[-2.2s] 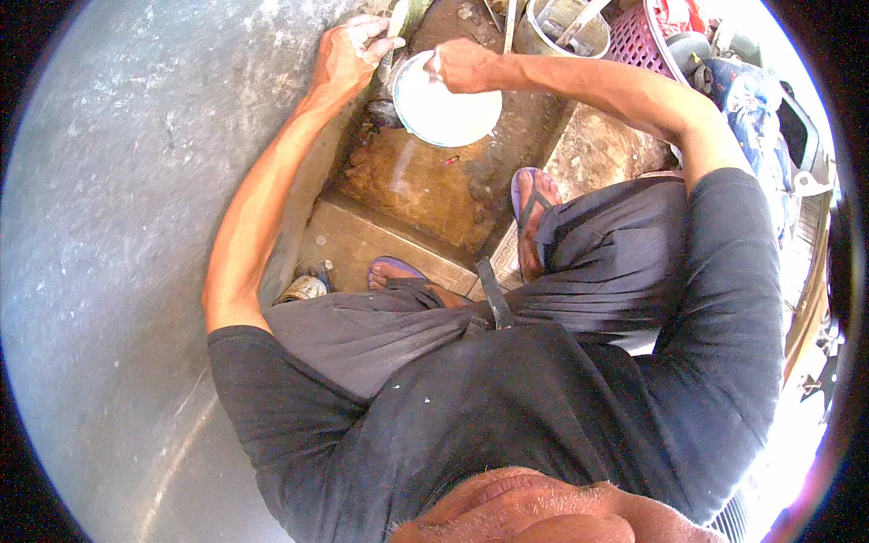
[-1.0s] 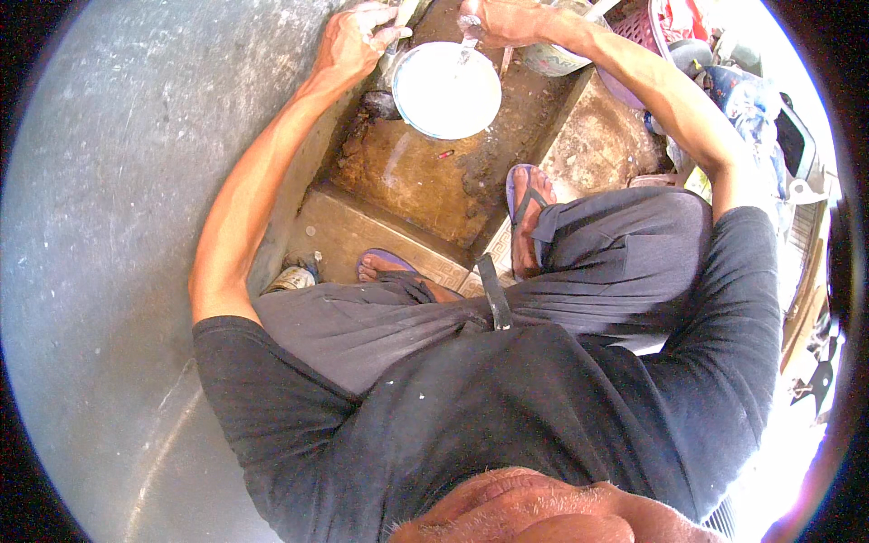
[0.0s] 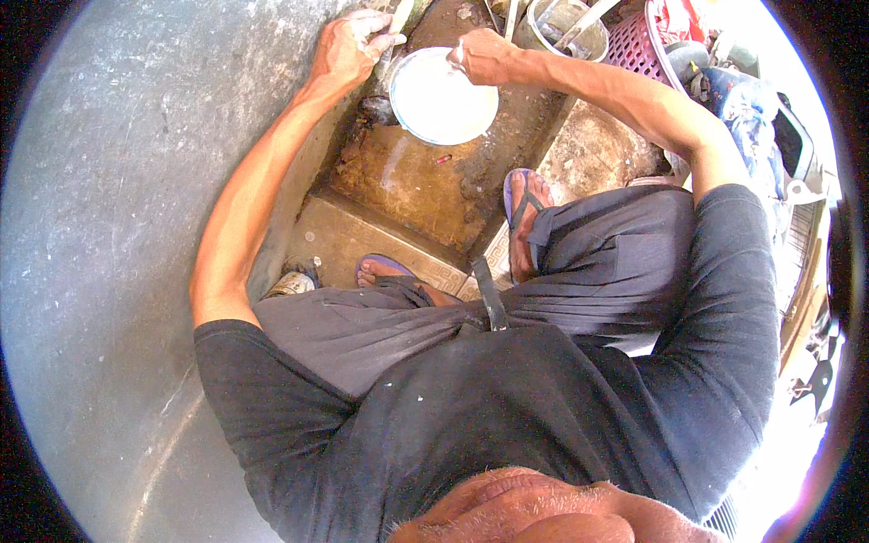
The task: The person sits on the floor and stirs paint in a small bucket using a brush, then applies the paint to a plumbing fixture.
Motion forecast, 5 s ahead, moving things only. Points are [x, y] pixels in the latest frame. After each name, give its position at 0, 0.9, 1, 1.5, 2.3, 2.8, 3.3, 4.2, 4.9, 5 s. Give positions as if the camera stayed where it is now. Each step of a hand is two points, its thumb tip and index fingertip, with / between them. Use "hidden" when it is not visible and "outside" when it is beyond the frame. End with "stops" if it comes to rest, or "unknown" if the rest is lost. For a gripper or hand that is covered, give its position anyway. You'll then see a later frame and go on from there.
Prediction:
paintbrush with pale handle: [396, 27] [396, 28] [395, 27] [393, 29] [389, 35] [392, 33] [393, 30] [395, 36] [416, 43] [428, 49]
flat paint-covered stirring stick: [454, 65] [468, 45] [463, 47] [470, 85] [467, 47] [461, 84] [463, 81] [457, 70] [452, 63] [451, 54]
left hand: [401, 35]/[397, 24] [397, 32]/[398, 20] [399, 33]/[397, 21] [396, 34]/[394, 21] [401, 31]/[395, 16] [400, 36]/[392, 20] [398, 36]/[393, 19] [404, 43]/[398, 29] [426, 49]/[411, 49] [433, 55]/[423, 55]
right hand: [462, 68]/[464, 61] [482, 28]/[482, 25] [473, 36]/[473, 32] [476, 77]/[474, 71] [482, 25]/[487, 21] [474, 88]/[469, 83] [471, 82]/[466, 73] [466, 63]/[463, 55] [459, 57]/[463, 52] [459, 52]/[462, 51]

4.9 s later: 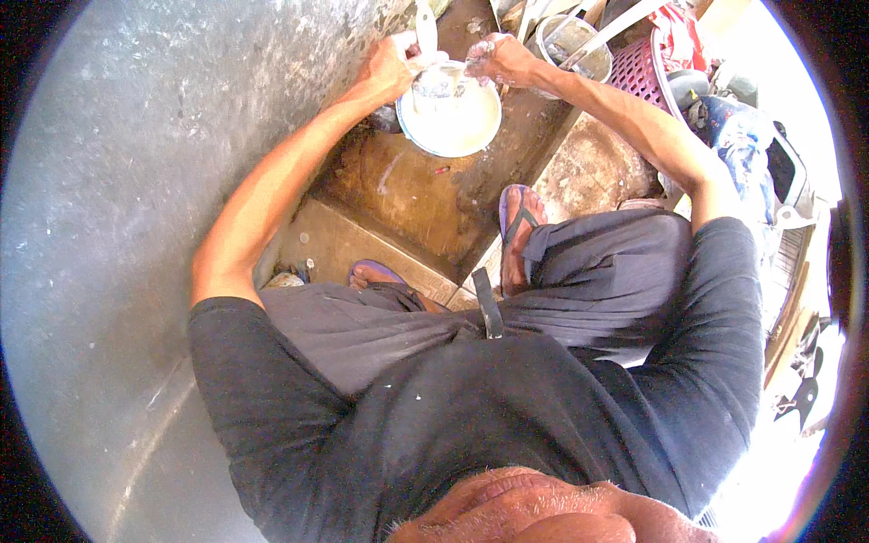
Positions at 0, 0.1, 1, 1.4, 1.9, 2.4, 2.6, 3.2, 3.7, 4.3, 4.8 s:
paintbrush with pale handle: [429, 53] [440, 60] [420, 39] [418, 40] [418, 38] [416, 38] stops
flat paint-covered stirring stick: [462, 76] [463, 66] [480, 73] [458, 82] [470, 79] [465, 83] [452, 107] [465, 104] [463, 99] [468, 90] [467, 89]
left hand: [438, 60]/[424, 59] [445, 67]/[434, 65] [435, 36]/[419, 40] [433, 40]/[416, 42] [432, 35]/[418, 36] [430, 35]/[415, 37] [428, 37]/[411, 39] [427, 38]/[409, 39] stops
right hand: [469, 71]/[473, 66] [470, 66]/[473, 65] [487, 75]/[488, 69] [472, 95]/[474, 88] [485, 90]/[483, 84] [481, 98]/[479, 90] [468, 113]/[466, 106] [479, 110]/[478, 103] [474, 105]/[473, 99] [476, 99]/[475, 87] outside

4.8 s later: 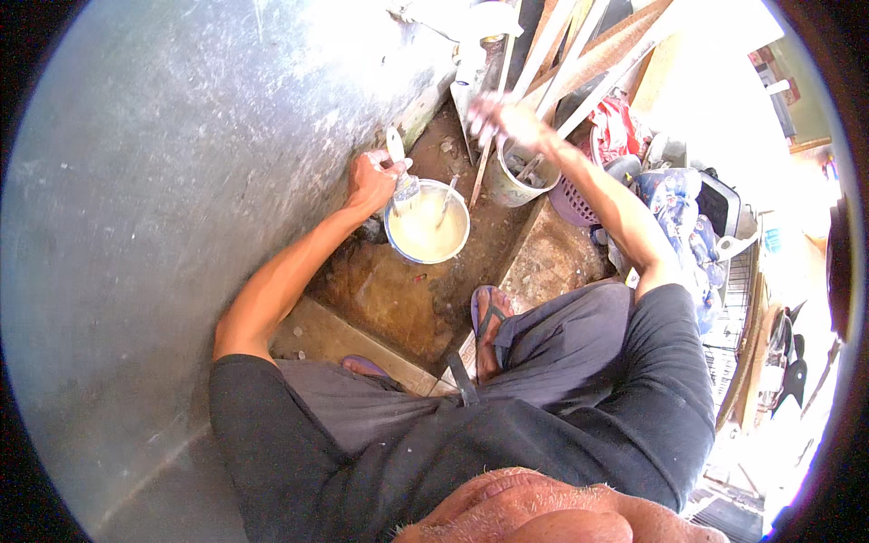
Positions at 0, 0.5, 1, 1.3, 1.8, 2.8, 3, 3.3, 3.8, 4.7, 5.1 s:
right hand: [481, 107]/[474, 117] outside outside outside outside [405, 154]/[404, 162] [403, 158]/[401, 168] [399, 161]/[411, 171] [386, 194]/[409, 201] [398, 181]/[411, 200] [396, 227]/[414, 209]

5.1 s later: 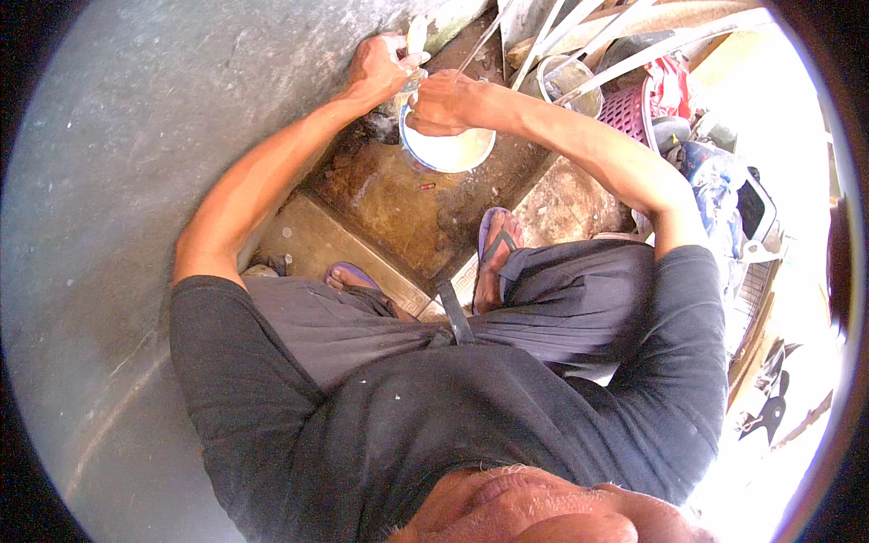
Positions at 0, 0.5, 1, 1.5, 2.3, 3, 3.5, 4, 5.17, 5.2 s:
flat paint-covered stirring stick: [473, 108] [473, 108] [473, 108] [473, 108] [473, 108] [473, 108] [472, 107] [447, 96] [441, 108] [444, 103]
right hand: [411, 126]/[435, 110] [418, 85]/[436, 92] [419, 106]/[440, 106] [459, 79]/[462, 78] outside outside [479, 96]/[486, 87] [458, 98]/[461, 96] [454, 107]/[454, 106] [459, 106]/[459, 104]

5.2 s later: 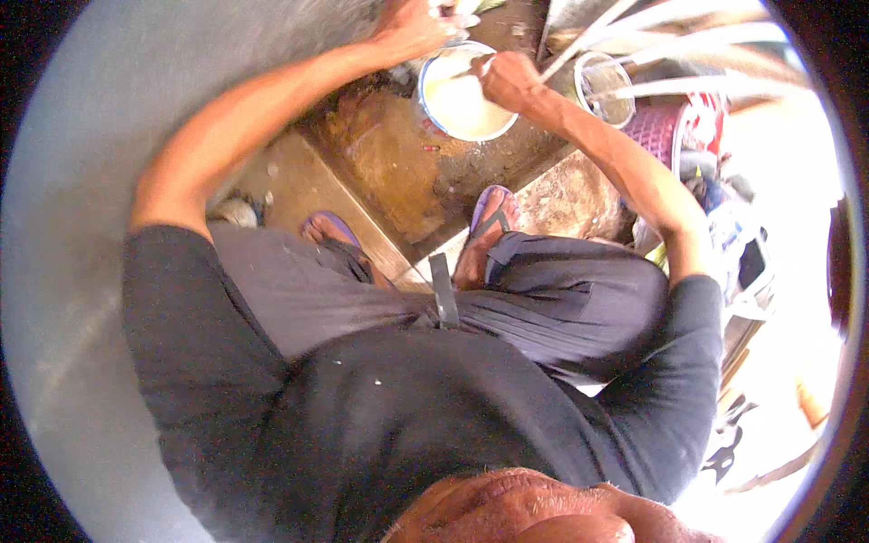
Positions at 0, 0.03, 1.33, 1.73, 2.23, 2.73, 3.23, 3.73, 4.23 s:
paintbrush with pale handle: [459, 16] [456, 18] [450, 45] [457, 32] stops
flat paint-covered stirring stick: [470, 72] [473, 69] [471, 88] [488, 77] [488, 67] [472, 109] [470, 82] [484, 69] [493, 67]
right hand: [485, 75]/[484, 73] [489, 75]/[490, 73] [470, 97]/[475, 96] [487, 85]/[491, 79] [487, 78]/[489, 73] [485, 117]/[483, 110] [477, 94]/[476, 85] [488, 86]/[490, 79] [499, 83]/[501, 78]

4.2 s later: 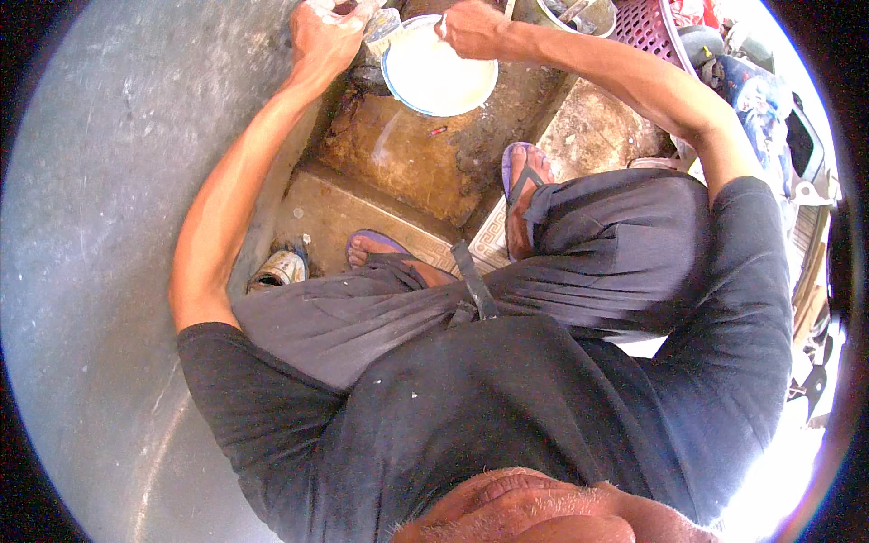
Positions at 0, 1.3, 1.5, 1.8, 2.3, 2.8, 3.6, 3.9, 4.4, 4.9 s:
flat paint-covered stirring stick: [441, 31] [441, 75] [466, 47] [434, 65] [425, 47] [431, 40] [460, 65] [432, 47] [432, 43] [436, 36]
right hand: [462, 42]/[461, 36] [456, 66]/[451, 60] [470, 41]/[464, 33] [451, 63]/[443, 56] [440, 58]/[438, 48] [443, 53]/[443, 45] [465, 54]/[461, 46] [446, 56]/[444, 49] [447, 55]/[442, 48] [453, 44]/[448, 38]

